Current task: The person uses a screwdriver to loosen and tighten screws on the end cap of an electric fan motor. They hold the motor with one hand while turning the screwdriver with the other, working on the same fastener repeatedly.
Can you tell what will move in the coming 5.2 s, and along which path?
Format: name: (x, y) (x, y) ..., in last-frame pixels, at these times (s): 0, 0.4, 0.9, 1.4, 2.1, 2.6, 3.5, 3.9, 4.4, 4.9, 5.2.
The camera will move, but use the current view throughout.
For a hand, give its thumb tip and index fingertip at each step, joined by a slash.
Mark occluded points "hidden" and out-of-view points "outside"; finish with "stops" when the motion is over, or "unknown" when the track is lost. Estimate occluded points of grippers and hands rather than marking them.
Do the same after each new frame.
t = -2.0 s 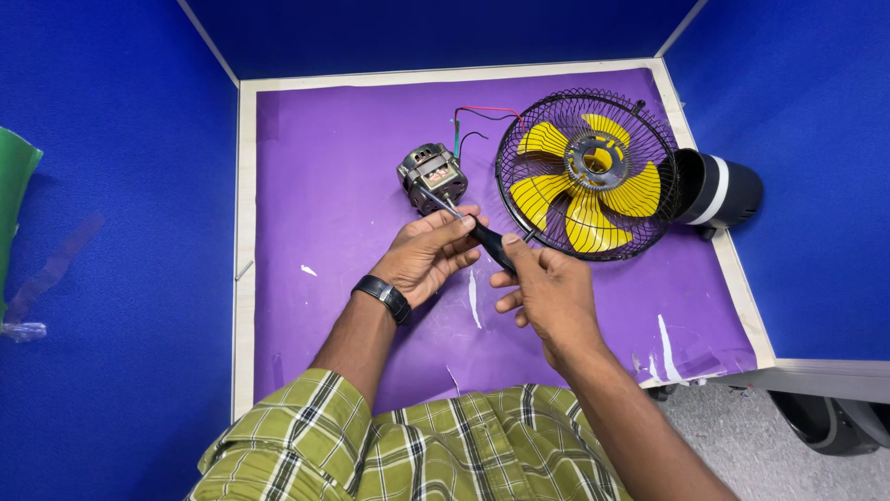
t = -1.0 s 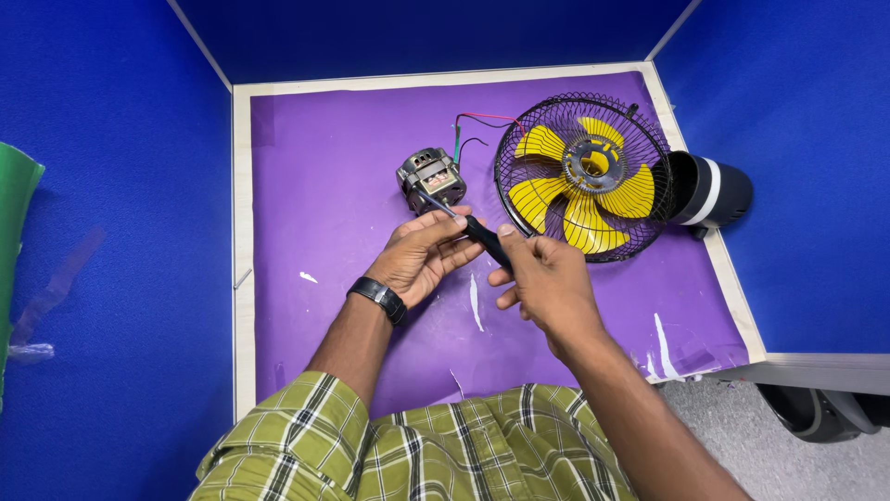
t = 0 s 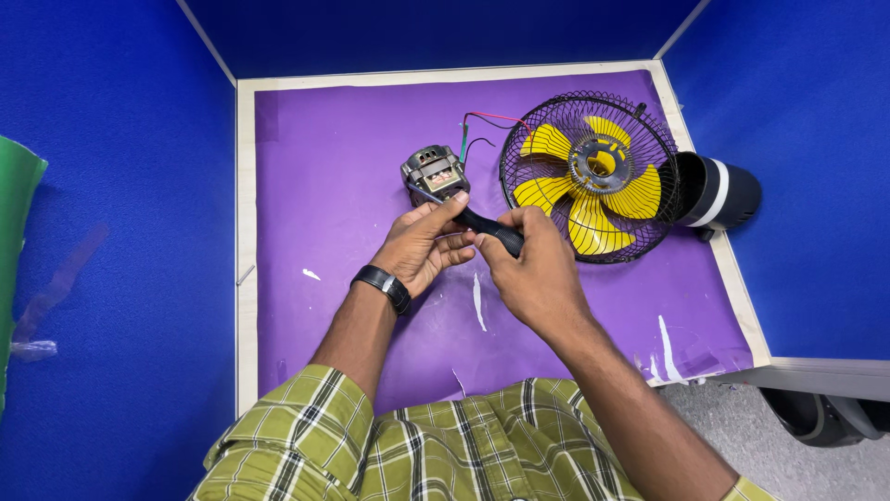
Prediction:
black-handled screwdriver: (467, 218) (466, 230) (508, 248) (482, 255) (472, 249) (472, 250) (471, 249) (470, 247) (463, 247) (452, 240) (450, 239)
left hand: (457, 198)/(462, 207) (445, 199)/(463, 202) (438, 218)/(415, 192) (415, 203)/(411, 173) (415, 193)/(410, 178) (414, 190)/(409, 179) (413, 192)/(410, 181) (413, 192)/(410, 180) (412, 203)/(405, 202) (441, 212)/(442, 220) (442, 207)/(441, 214)
right hand: (484, 239)/(504, 233) (478, 272)/(502, 246) (512, 273)/(522, 267) (488, 279)/(499, 273) (478, 273)/(490, 271) (478, 272)/(487, 274) (478, 271)/(487, 276) (476, 266)/(487, 268) (473, 259)/(468, 266) (448, 276)/(474, 270) (463, 294)/(489, 280)

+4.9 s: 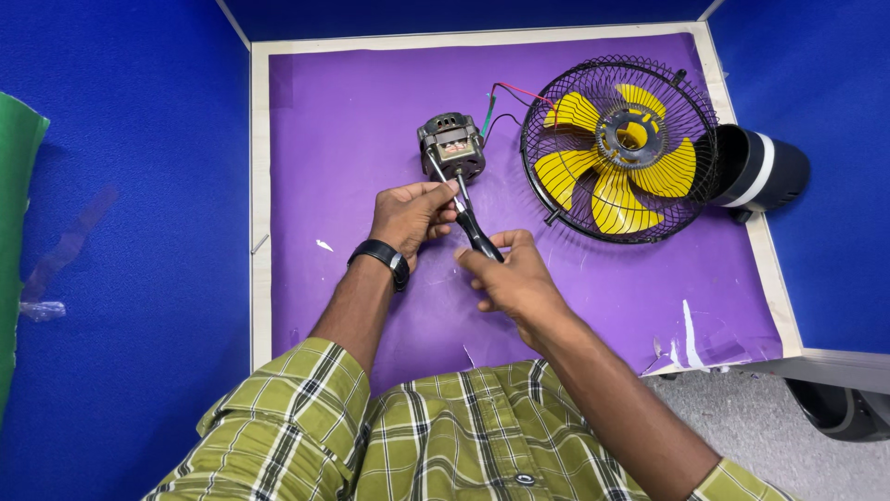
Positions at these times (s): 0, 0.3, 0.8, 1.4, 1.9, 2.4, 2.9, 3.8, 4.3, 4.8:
black-handled screwdriver: (464, 214) (462, 213) (456, 229) (450, 226) (458, 224) (473, 210) (512, 193) (510, 206) (504, 203) (496, 211)
metal fan motor with wires: (452, 146) (451, 149) (449, 147) (453, 149) (454, 147) (461, 145) (467, 146) (451, 159) stops
left hand: (454, 185)/(455, 194) (456, 179)/(455, 187) (410, 168)/(399, 128) (429, 164)/(425, 138) (428, 167)/(422, 142) (442, 166)/(441, 155) (507, 170)/(412, 124) (471, 172)/(418, 132) (465, 178)/(416, 133) (461, 180)/(426, 137)
right hand: (458, 251)/(485, 246) (473, 270)/(501, 257) (464, 286)/(475, 253) (449, 282)/(466, 266) (472, 276)/(472, 276) (468, 265)/(473, 271) (532, 247)/(543, 236) (542, 255)/(548, 241) (538, 248)/(545, 230) (529, 256)/(531, 253)

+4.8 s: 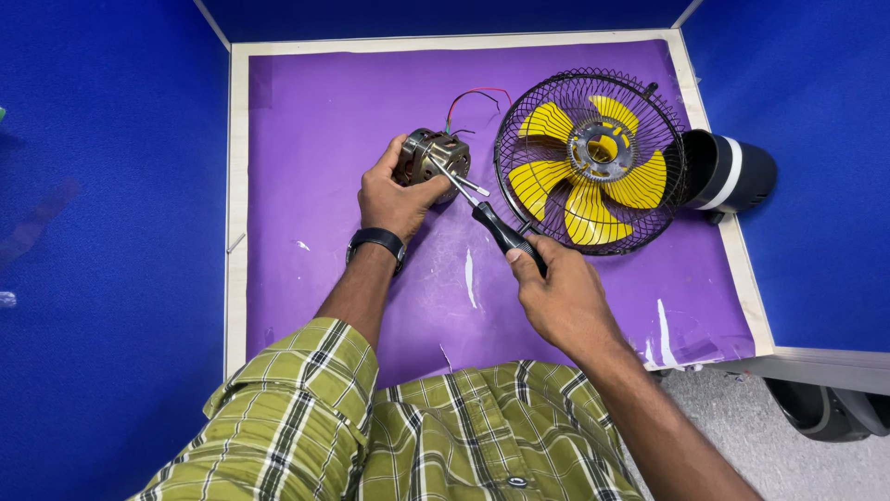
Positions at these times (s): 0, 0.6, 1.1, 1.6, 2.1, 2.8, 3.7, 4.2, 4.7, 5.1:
right hand: (514, 254)/(516, 253) (517, 250)/(516, 252) (520, 243)/(525, 237) (524, 244)/(537, 217) (517, 247)/(549, 225) (513, 250)/(534, 248) (494, 245)/(501, 234) (495, 245)/(506, 236) (498, 238)/(511, 239) (509, 225)/(521, 241)

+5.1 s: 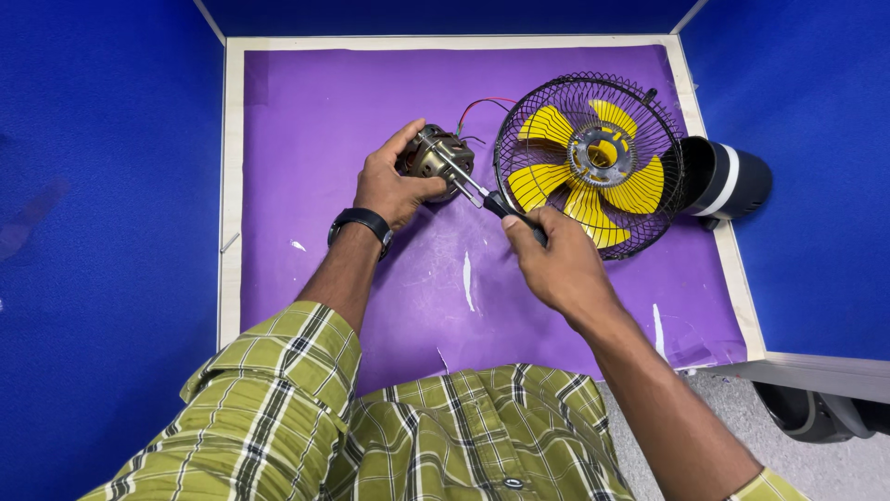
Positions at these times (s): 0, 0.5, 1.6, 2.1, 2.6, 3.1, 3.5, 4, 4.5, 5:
right hand: (506, 225)/(518, 242) (496, 232)/(521, 241) (486, 232)/(511, 226) (480, 224)/(521, 214) (490, 203)/(508, 224) (493, 209)/(501, 251) (483, 219)/(505, 227) (486, 227)/(510, 227) (486, 228)/(510, 227) (466, 224)/(508, 216)

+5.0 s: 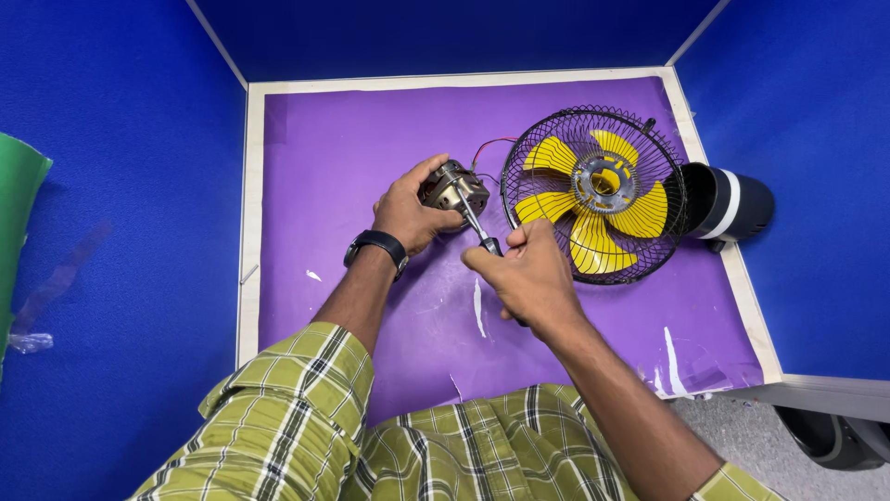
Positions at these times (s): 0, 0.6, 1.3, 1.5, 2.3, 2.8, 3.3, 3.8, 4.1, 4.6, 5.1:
black-handled screwdriver: (488, 244) (496, 248) (500, 243) (500, 245) (511, 235) (508, 238) (506, 241) (498, 241) (502, 236) (497, 239) (490, 240)
right hand: (473, 255)/(513, 246) (506, 239)/(501, 269) (493, 257)/(503, 265) (503, 253)/(502, 269) (532, 246)/(531, 268) (528, 274)/(535, 266) (516, 264)/(544, 261) (525, 239)/(511, 268) (506, 258)/(520, 256) (496, 252)/(517, 255) (501, 231)/(492, 260)

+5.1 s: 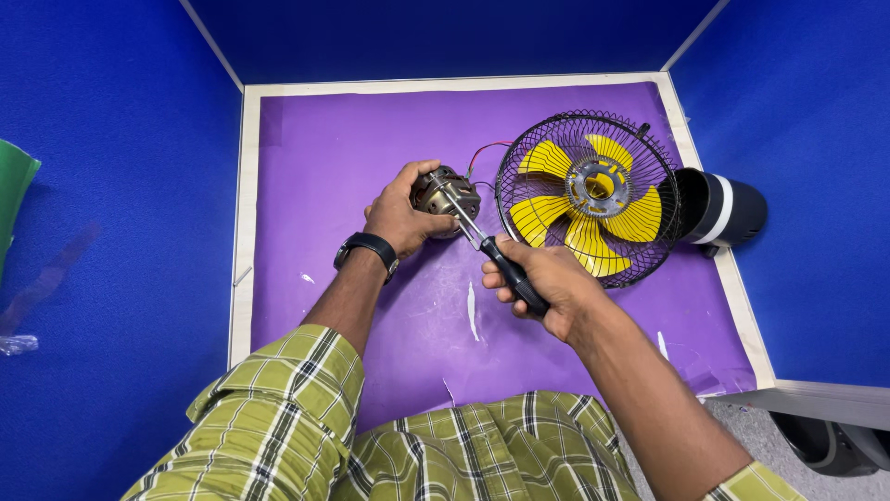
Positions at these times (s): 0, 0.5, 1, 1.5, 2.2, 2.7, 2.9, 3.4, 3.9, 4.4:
right hand: (499, 236)/(490, 265) (491, 249)/(502, 268) (483, 258)/(507, 252) (472, 261)/(506, 255) (477, 264)/(505, 255) (476, 251)/(495, 260) (474, 262)/(497, 260) (474, 252)/(484, 269) (485, 253)/(487, 280) (470, 268)/(497, 267)

